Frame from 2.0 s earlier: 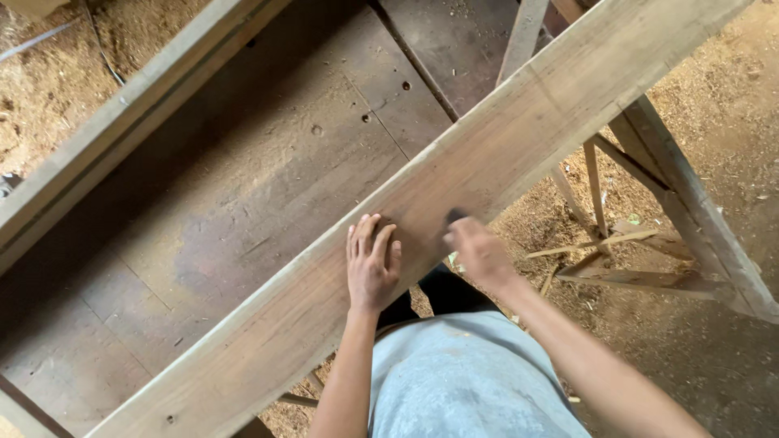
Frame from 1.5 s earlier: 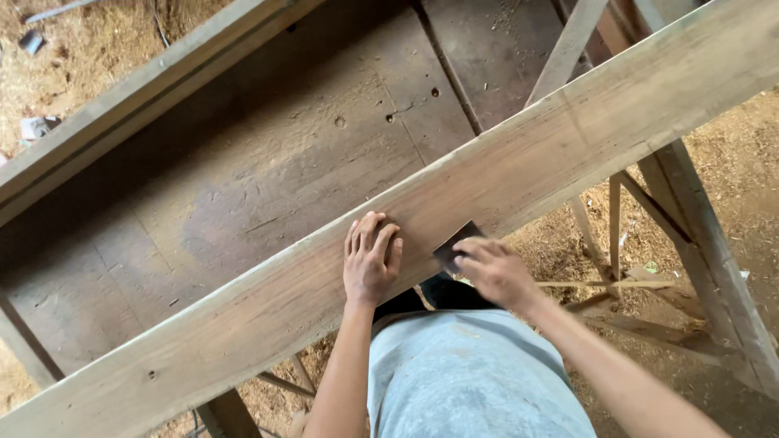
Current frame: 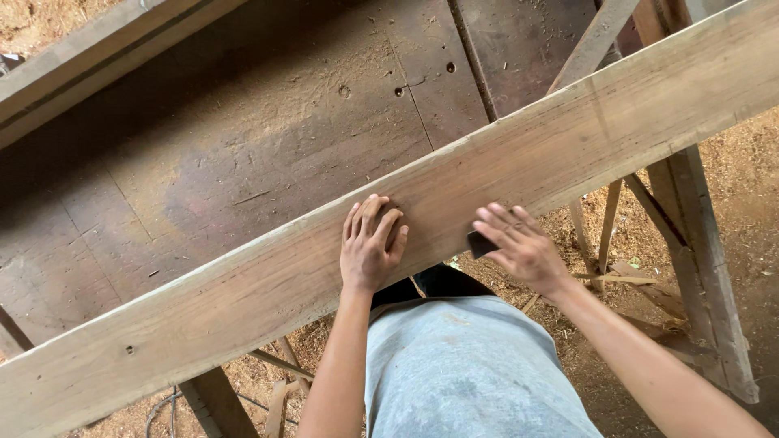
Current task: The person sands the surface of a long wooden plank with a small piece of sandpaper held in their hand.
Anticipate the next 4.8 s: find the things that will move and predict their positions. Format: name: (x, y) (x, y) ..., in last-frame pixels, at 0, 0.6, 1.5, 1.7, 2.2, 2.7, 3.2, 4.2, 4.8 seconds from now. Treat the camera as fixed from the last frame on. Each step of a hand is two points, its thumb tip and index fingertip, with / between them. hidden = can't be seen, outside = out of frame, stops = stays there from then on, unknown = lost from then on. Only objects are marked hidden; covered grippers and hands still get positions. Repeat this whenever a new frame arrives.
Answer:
small dark piece of sandpaper: (487, 241) (470, 244) (415, 258) (434, 257) (418, 254) (399, 263) (474, 239) (485, 227) (399, 277)
left hand: (404, 228)/(397, 212) (401, 229)/(394, 214) (375, 234)/(375, 217) (374, 237)/(374, 221) (367, 241)/(370, 224) (364, 240)/(368, 221) (366, 237)/(371, 222) (368, 250)/(371, 232) (349, 285)/(352, 265)
right hand: (481, 253)/(469, 221) (474, 250)/(461, 226) (433, 272)/(416, 252) (428, 270)/(415, 244) (423, 271)/(406, 248) (416, 281)/(401, 255) (481, 246)/(464, 222) (467, 246)/(456, 216) (397, 293)/(379, 270)

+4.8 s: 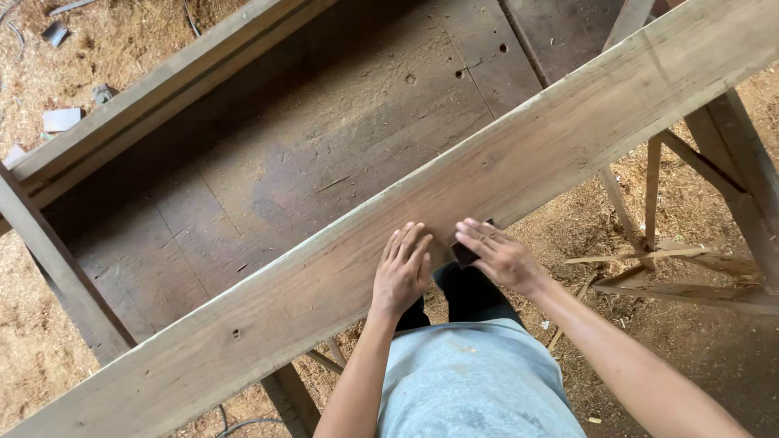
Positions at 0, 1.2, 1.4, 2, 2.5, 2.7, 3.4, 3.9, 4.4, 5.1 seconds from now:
small dark piece of sandpaper: (470, 246) (456, 245) (438, 254) (399, 273) (430, 257) (389, 279) (436, 249) (417, 259) (430, 251) (426, 251)
left hand: (426, 254)/(427, 235) (375, 261)/(376, 246) (371, 261)/(372, 248) (365, 263)/(367, 251) (355, 272)/(358, 261) (356, 270)/(357, 258) (351, 269)/(353, 259) (354, 266)/(355, 258) (354, 267)/(354, 259) (391, 230)/(392, 220)
right hand: (467, 264)/(452, 239) (452, 262)/(437, 236) (441, 269)/(423, 246) (410, 279)/(392, 257) (417, 267)/(397, 250) (410, 285)/(389, 266) (437, 260)/(418, 241) (428, 258)/(404, 246) (439, 264)/(414, 237) (436, 258)/(421, 216)

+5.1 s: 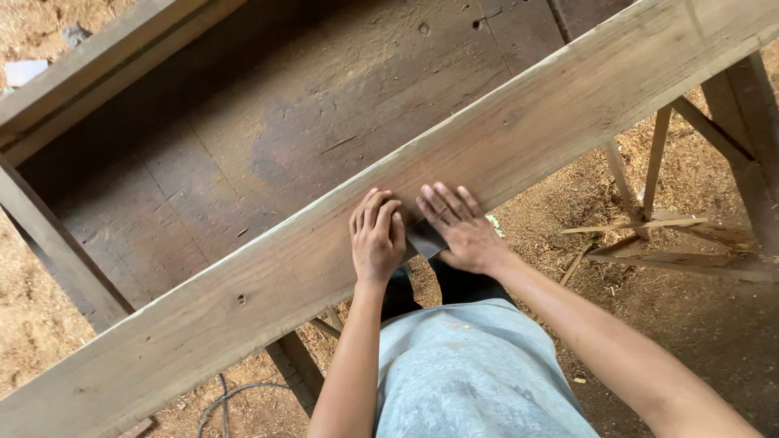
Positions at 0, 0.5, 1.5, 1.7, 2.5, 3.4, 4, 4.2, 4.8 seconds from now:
small dark piece of sandpaper: (430, 237) (439, 227) (448, 222) (481, 210) (477, 212) (442, 204) (423, 211) (496, 160) (415, 200)
left hand: (395, 215)/(397, 204) (401, 214)/(398, 205) (394, 234)/(391, 223) (394, 234)/(392, 224) (393, 235)/(392, 224) (392, 235)/(390, 225) (390, 234)/(391, 221) (386, 231)/(383, 210) (395, 236)/(391, 210)
right hand: (439, 245)/(425, 201) (446, 244)/(445, 241) (448, 230)/(448, 226) (458, 230)/(457, 227) (453, 231)/(454, 235) (440, 221)/(436, 216) (437, 200)/(432, 206) (472, 176)/(469, 179) (423, 203)/(425, 203)

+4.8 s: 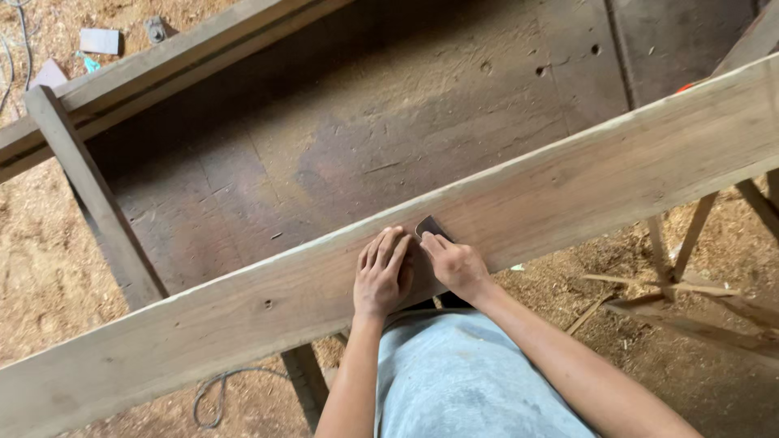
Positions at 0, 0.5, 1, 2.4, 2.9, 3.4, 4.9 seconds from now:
small dark piece of sandpaper: (431, 231) (452, 200) (462, 200) (347, 283) (378, 267) (371, 254) (352, 307)
left hand: (407, 263)/(406, 237) (405, 260)/(405, 238) (404, 255)/(402, 234) (313, 298)/(310, 285) (314, 298)/(312, 283) (323, 299)/(317, 277) (316, 300)/(311, 280)
right hand: (439, 236)/(441, 235) (457, 216)/(448, 214) (453, 220)/(444, 213) (369, 293)/(352, 289) (375, 294)/(361, 285) (371, 278)/(363, 266) (361, 301)/(348, 290)

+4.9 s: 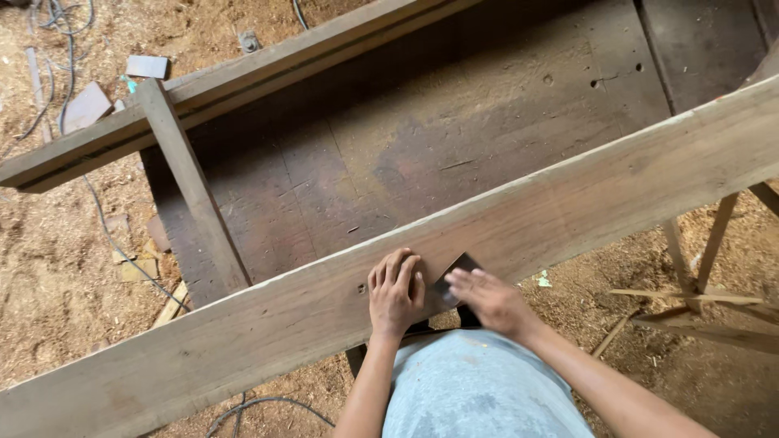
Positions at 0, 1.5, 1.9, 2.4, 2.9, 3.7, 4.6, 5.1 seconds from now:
small dark piece of sandpaper: (458, 277) (447, 246) (447, 251) (478, 216) (449, 260) (489, 249) (493, 247) (474, 272)
right hand: (467, 271)/(453, 262) (457, 251)/(445, 240) (460, 251)/(444, 242) (469, 244)/(462, 234) (463, 264)/(454, 258) (482, 262)/(475, 257) (481, 269)/(478, 262) (485, 281)/(477, 273)

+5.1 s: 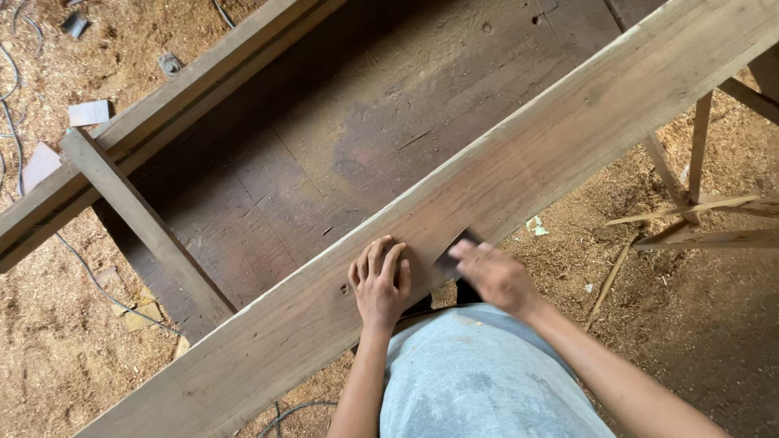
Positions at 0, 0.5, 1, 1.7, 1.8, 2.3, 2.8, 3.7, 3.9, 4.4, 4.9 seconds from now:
small dark piece of sandpaper: (458, 252) (508, 215) (490, 239) (508, 225) (490, 237) (534, 214) (492, 253) (469, 260) (449, 266) (425, 277) (432, 275)
left hand: (404, 260)/(400, 244) (404, 261)/(400, 246) (404, 259)/(401, 246) (448, 244)/(447, 227) (449, 242)/(448, 224) (451, 234)/(445, 223) (445, 232)/(440, 222) (385, 264)/(384, 254) (376, 265)/(378, 255) (368, 265)/(369, 258) (369, 266)/(370, 257)
right hand: (470, 259)/(461, 253) (487, 245)/(489, 248) (488, 233)/(489, 240) (508, 224)/(501, 229) (489, 234)/(490, 243) (513, 229)/(516, 238) (500, 248)/(497, 254) (460, 256)/(465, 264) (442, 268)/(448, 274) (411, 288)/(418, 290) (409, 281)/(417, 290)

